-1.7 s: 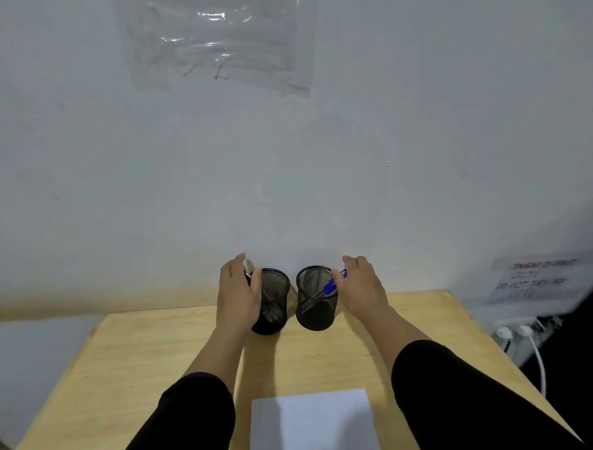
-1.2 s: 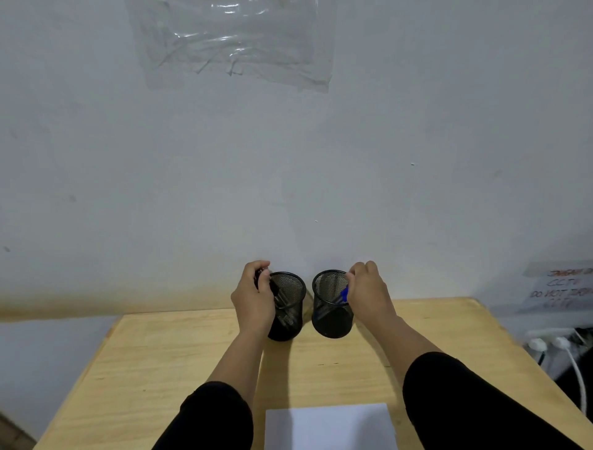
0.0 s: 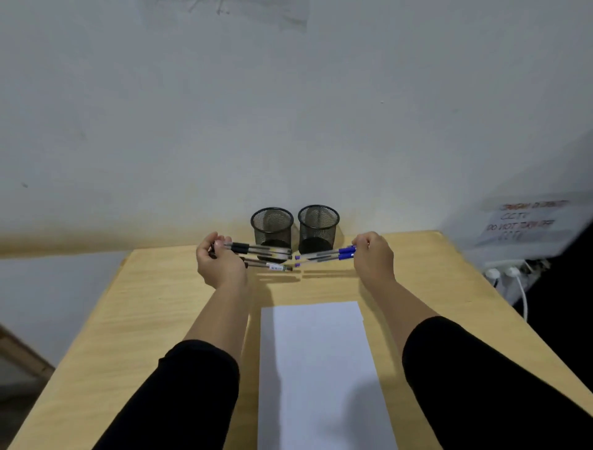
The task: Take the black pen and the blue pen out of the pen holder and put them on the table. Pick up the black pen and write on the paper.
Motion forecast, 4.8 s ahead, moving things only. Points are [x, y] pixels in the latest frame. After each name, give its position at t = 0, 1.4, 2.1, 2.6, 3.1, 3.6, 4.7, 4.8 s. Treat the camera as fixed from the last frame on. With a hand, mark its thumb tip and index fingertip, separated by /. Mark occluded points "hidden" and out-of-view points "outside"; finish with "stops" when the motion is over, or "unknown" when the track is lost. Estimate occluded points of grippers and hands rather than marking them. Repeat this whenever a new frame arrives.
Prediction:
black gel pen: [254, 261] [262, 291] [293, 269] [350, 274] [329, 304] [328, 299] [296, 326] [297, 325]
black gel pen with label: [260, 265] [254, 285] stops
black gel pen with label: [257, 251] [260, 278] stops
black gel pen: [257, 247] [263, 267] stops
pair of blue pens: [330, 255] [326, 286] stops
white sheet of paper: [321, 379] [321, 379] [321, 379] [321, 379] [321, 379] [348, 392] stops
clear pen cap with black clip: hidden [235, 292] [254, 277] [221, 295] [227, 300] [233, 305] stops
left hand: [217, 244]/[217, 234] [234, 293]/[238, 288] [248, 276]/[259, 275] [215, 292]/[223, 289] [258, 301]/[260, 289] [263, 340]/[265, 324] [252, 341]/[259, 341] [252, 341]/[258, 341]
right hand: [365, 239]/[354, 242] [274, 286]/[273, 282] [272, 266]/[275, 272] [328, 267]/[326, 273] [306, 293]/[297, 294] [301, 297]/[297, 302] [267, 338]/[266, 342] [267, 337]/[268, 342]

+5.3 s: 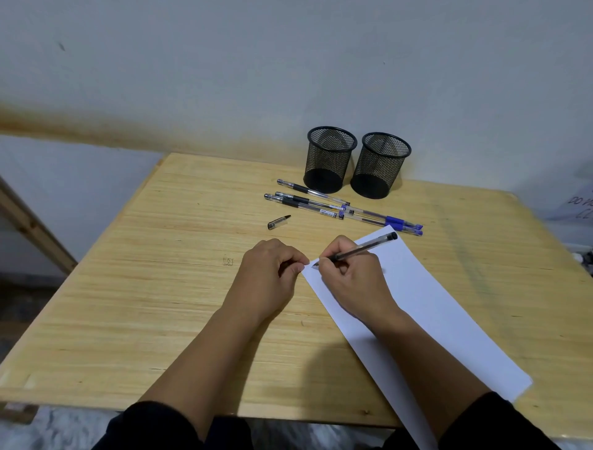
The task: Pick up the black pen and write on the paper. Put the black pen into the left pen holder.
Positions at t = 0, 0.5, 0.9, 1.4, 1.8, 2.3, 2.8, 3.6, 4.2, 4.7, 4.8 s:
black gel pen: [357, 250] [355, 249] [357, 249] [366, 244] [375, 242] [383, 212] [391, 216] [344, 195] [533, 237] outside outside
clear pen cap with black clip: [279, 222] [279, 222] [279, 222] [279, 222] [280, 219] [307, 210] [331, 213] [326, 179] [550, 193] outside outside
left hand: [300, 262]/[307, 260] [298, 262]/[309, 260] [298, 262]/[309, 259] [298, 260]/[308, 260] [284, 225]/[277, 209] [306, 212]/[314, 205] [332, 212]/[342, 207] [331, 186]/[342, 172] [463, 220]/[443, 189] outside outside
right hand: [320, 257]/[321, 263] [321, 258]/[322, 263] [323, 257]/[324, 262] [331, 250]/[328, 255] [352, 237]/[342, 235] [356, 209]/[362, 209] [365, 208]/[372, 214] [343, 200]/[342, 185] [526, 216]/[539, 208] outside outside

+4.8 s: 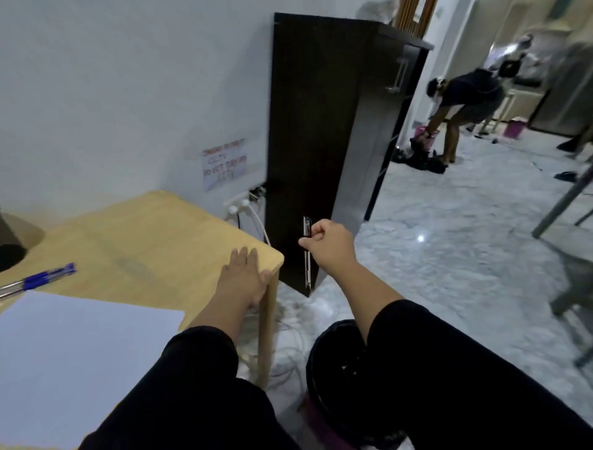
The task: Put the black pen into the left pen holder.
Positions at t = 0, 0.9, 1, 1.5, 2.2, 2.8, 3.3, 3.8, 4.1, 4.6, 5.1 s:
left hand: [266, 266]/[252, 246] [270, 255]/[259, 241] [271, 255]/[256, 245] [177, 204]/[160, 201] outside outside outside outside outside outside outside
right hand: [301, 239]/[309, 236] [353, 283]/[359, 268] [341, 268]/[348, 253] [226, 205]/[233, 190] outside outside outside outside outside outside outside

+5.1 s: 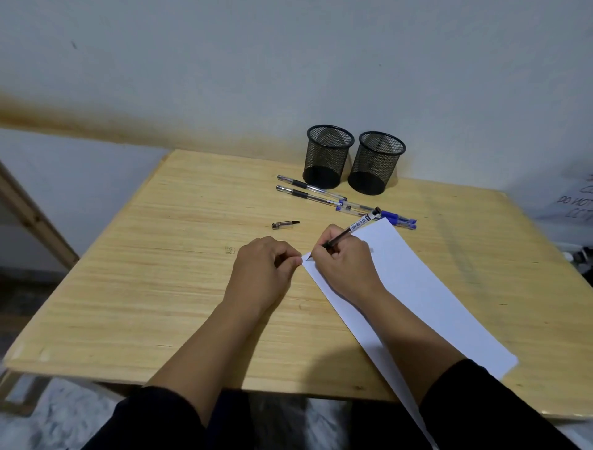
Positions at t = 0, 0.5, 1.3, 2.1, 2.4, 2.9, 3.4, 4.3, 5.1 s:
black gel pen with label: [346, 233] [346, 233] [347, 232] [376, 222] [369, 204] [370, 199] [336, 203] [359, 85] [323, 146]
clear pen cap with black clip: [285, 224] [285, 224] [285, 224] [289, 225] [306, 212] [321, 211] [293, 192] [363, 42] [314, 119]
left hand: [300, 255]/[302, 254] [297, 256]/[301, 257] [299, 254]/[307, 249] [287, 226]/[286, 221] [300, 211]/[309, 211] [318, 204]/[326, 203] [290, 193]/[301, 184] [337, 137]/[305, 121] [315, 148]/[300, 136]
right hand: [315, 247]/[314, 251] [318, 245]/[318, 249] [319, 242]/[320, 246] [342, 217]/[339, 218] [346, 200]/[344, 205] [343, 197]/[349, 201] [346, 202]/[337, 198] [356, 78]/[358, 77] [338, 120]/[338, 117]

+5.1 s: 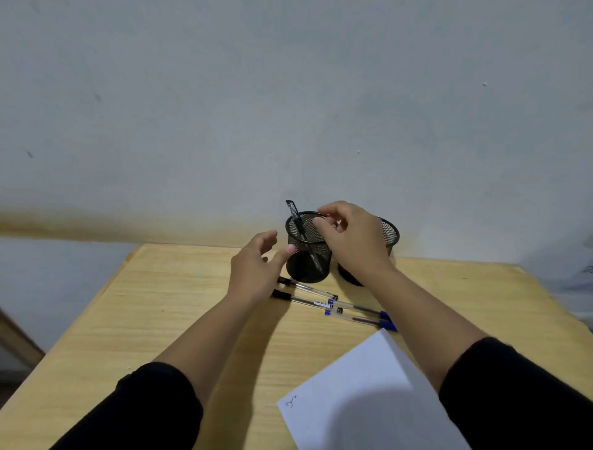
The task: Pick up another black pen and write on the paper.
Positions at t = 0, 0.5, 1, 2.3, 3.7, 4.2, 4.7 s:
black gel pen with label: [297, 299] [292, 299] [287, 285] [440, 346] [350, 372] [356, 368] [355, 364]
clear pen cap with black clip: hidden [260, 293] [251, 283] [266, 351] [276, 363] stops
left hand: [293, 246]/[277, 229] [260, 294]/[266, 284] [244, 279]/[255, 279] [268, 354]/[277, 349] [299, 403]/[294, 383] stops
right hand: [316, 216]/[316, 210] [294, 297]/[296, 283] [291, 280]/[297, 282] [414, 331]/[415, 350] [312, 384]/[306, 391] [316, 380]/[311, 389] [317, 375]/[314, 383]

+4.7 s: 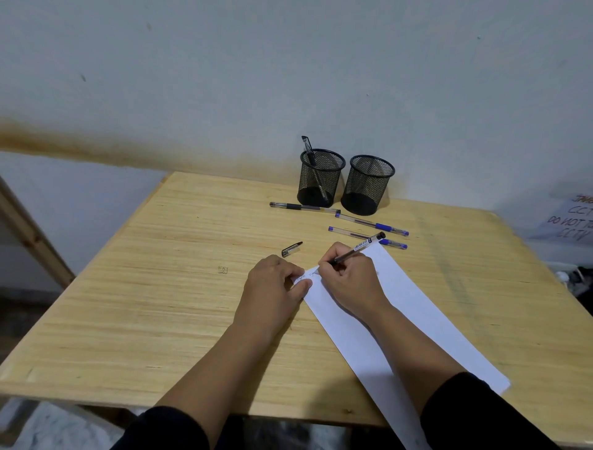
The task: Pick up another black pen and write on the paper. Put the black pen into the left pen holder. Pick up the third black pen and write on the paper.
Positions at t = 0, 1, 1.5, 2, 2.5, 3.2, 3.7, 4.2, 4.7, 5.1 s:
black gel pen with label: [351, 252] [374, 246] [367, 233] [365, 226] [367, 230] [339, 238] [344, 126] [328, 155] [320, 163] [320, 163]
clear pen cap with black clip: [292, 249] [293, 246] [301, 233] [317, 229] [318, 235] [316, 202] [341, 91] [325, 127] [310, 141] [310, 141]
left hand: [308, 274]/[304, 265] [298, 261]/[293, 249] [290, 233]/[296, 233] [313, 227]/[321, 226] [308, 232]/[324, 235] [307, 195]/[320, 188] [324, 158]/[295, 143] [331, 166]/[309, 150] [295, 189]/[286, 173] [278, 206]/[282, 203]
right hand: [323, 259]/[320, 263] [341, 250]/[340, 248] [344, 232]/[343, 230] [343, 226]/[346, 225] [343, 228]/[347, 232] [330, 227]/[327, 228] [342, 118]/[342, 119] [325, 148]/[328, 147] [325, 173]/[323, 160] [304, 211]/[304, 193]

